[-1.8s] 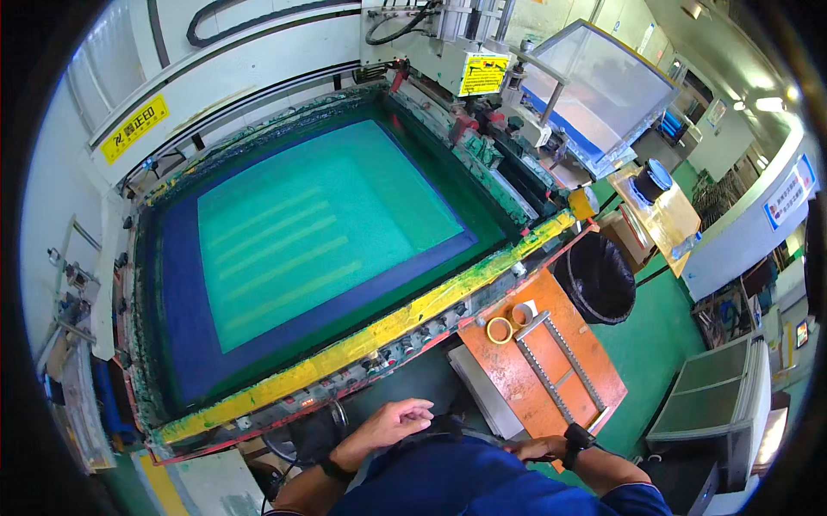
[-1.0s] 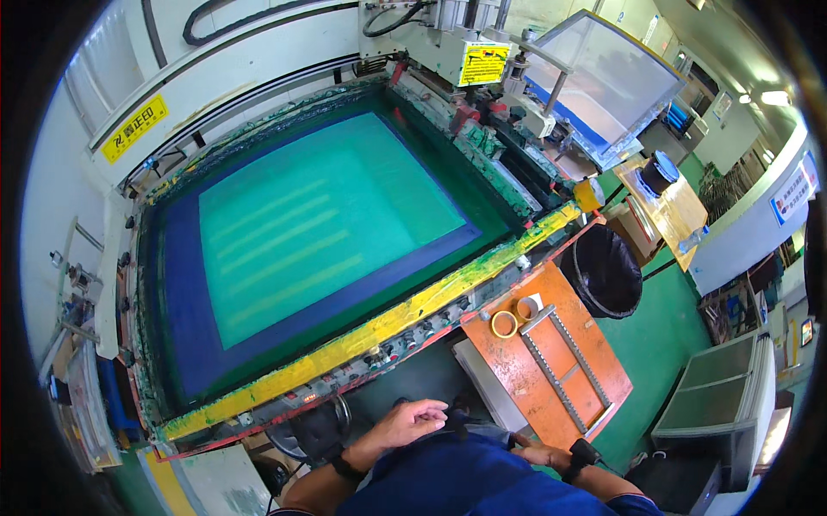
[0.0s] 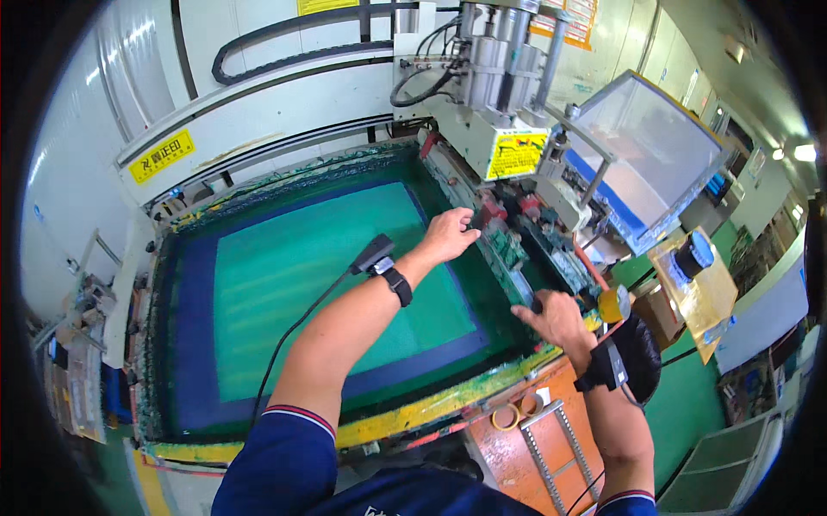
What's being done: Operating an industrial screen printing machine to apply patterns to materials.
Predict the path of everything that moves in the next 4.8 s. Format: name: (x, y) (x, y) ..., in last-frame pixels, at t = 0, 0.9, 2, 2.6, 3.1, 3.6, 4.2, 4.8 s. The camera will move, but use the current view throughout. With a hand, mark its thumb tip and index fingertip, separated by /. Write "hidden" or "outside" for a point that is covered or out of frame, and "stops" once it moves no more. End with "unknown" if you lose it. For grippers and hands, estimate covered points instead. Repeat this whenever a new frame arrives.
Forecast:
red clamp with black knob: (491, 206) (491, 206) (496, 222) (496, 218) (491, 216) (495, 222) stops
left hand: (478, 233)/(469, 213) (485, 231)/(476, 214) (489, 243)/(484, 226) (487, 238)/(483, 218) (477, 232)/(475, 211) (485, 241)/(484, 217) (447, 185)/(446, 180) (437, 146)/(427, 139)
right hand: (518, 309)/(541, 309) (508, 283)/(527, 284) (507, 287)/(526, 285) (512, 283)/(525, 287) (539, 288)/(544, 292) (503, 288)/(526, 288) (513, 291)/(535, 290) (518, 289)/(542, 289)

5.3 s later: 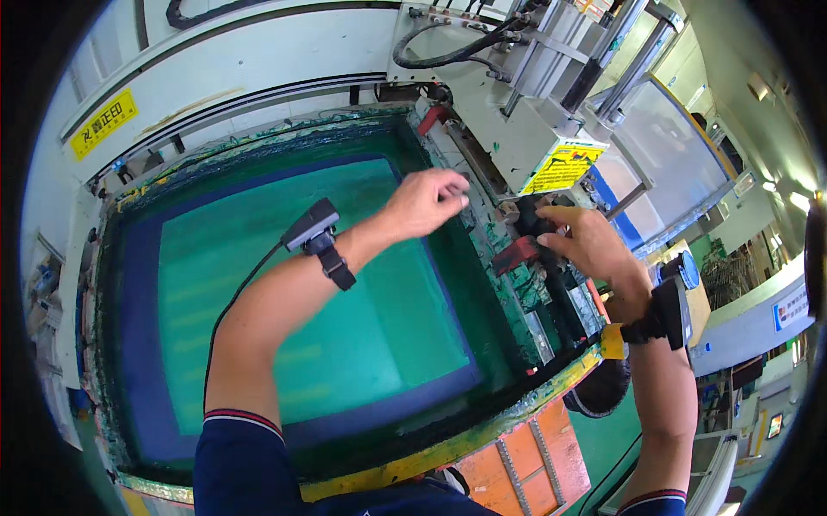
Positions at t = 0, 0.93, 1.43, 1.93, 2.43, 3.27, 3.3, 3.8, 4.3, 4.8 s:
left hand: (464, 201)/(464, 187) (492, 260)/(495, 231) (468, 275)/(472, 248) (480, 273)/(484, 248) (539, 235)/(520, 244) (537, 221)/(523, 247) (538, 222)/(524, 248) (523, 221)/(500, 237) (438, 102)/(439, 98) (437, 107)/(436, 97)
right hand: (546, 238)/(545, 214) (535, 231)/(536, 203) (537, 226)/(542, 219) (539, 228)/(547, 223) (542, 243)/(537, 216) (536, 251)/(533, 225) (538, 251)/(536, 226) (545, 244)/(544, 212) (539, 254)/(540, 220) (539, 254)/(539, 223)

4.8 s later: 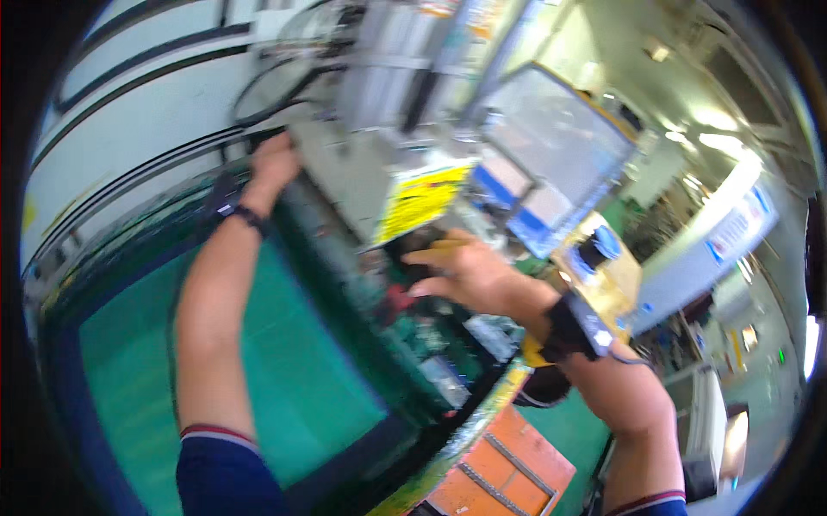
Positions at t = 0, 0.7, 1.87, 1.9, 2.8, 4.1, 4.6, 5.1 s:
red clamp with black knob: (402, 297) (394, 300) (397, 299) (395, 299) (379, 299) (392, 291) stops
left hand: (295, 151)/(294, 139) (289, 148)/(290, 137) (295, 158)/(284, 149) (295, 165)/(284, 156) (262, 154)/(260, 133) (288, 142)/(285, 125) (294, 144)/(290, 129) (287, 143)/(282, 127)
right hand: (416, 298)/(412, 261) (417, 298)/(410, 258) (417, 297)/(410, 258) (418, 296)/(410, 257) (393, 300)/(386, 260) (400, 295)/(396, 257) stops

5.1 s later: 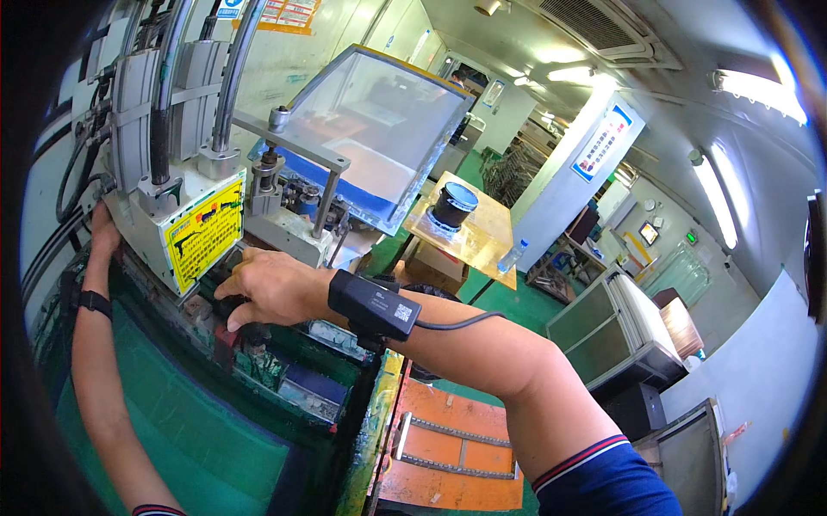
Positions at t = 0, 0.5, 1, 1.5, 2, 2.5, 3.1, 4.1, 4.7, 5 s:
red clamp with black knob: (229, 329) (234, 334) (235, 335) (232, 336) (233, 337) (250, 324) (256, 321) (236, 335) (226, 332) (228, 336)
left hand: (126, 208)/(120, 193) (127, 212)/(120, 195) (135, 203)/(133, 184) (124, 217)/(123, 209) (128, 210)/(125, 202) (138, 203)/(137, 197) (153, 198)/(148, 181) (114, 262)/(110, 273) (230, 286)/(231, 321) (230, 293)/(230, 322)
right hand: (236, 333)/(223, 294) (243, 331)/(227, 292) (248, 325)/(236, 288) (247, 328)/(235, 290) (248, 322)/(231, 288) (254, 310)/(248, 275) (257, 309)/(256, 270) (251, 321)/(237, 282) (230, 310)/(219, 290) (230, 314)/(223, 300)

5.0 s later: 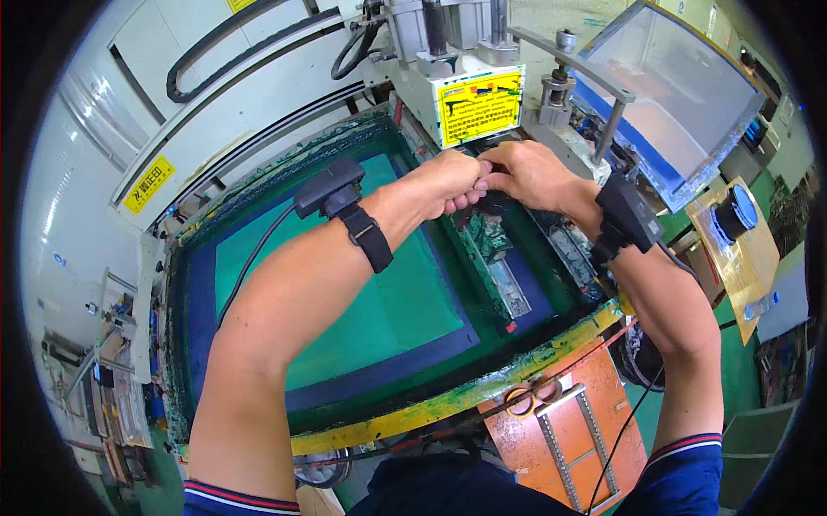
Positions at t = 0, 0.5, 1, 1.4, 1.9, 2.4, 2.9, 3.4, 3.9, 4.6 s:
left hand: (489, 167)/(479, 188) (492, 165)/(477, 188) (490, 163)/(480, 184) (492, 166)/(479, 186) (472, 164)/(464, 189) (400, 98)/(399, 92) (401, 84)/(400, 82) stops

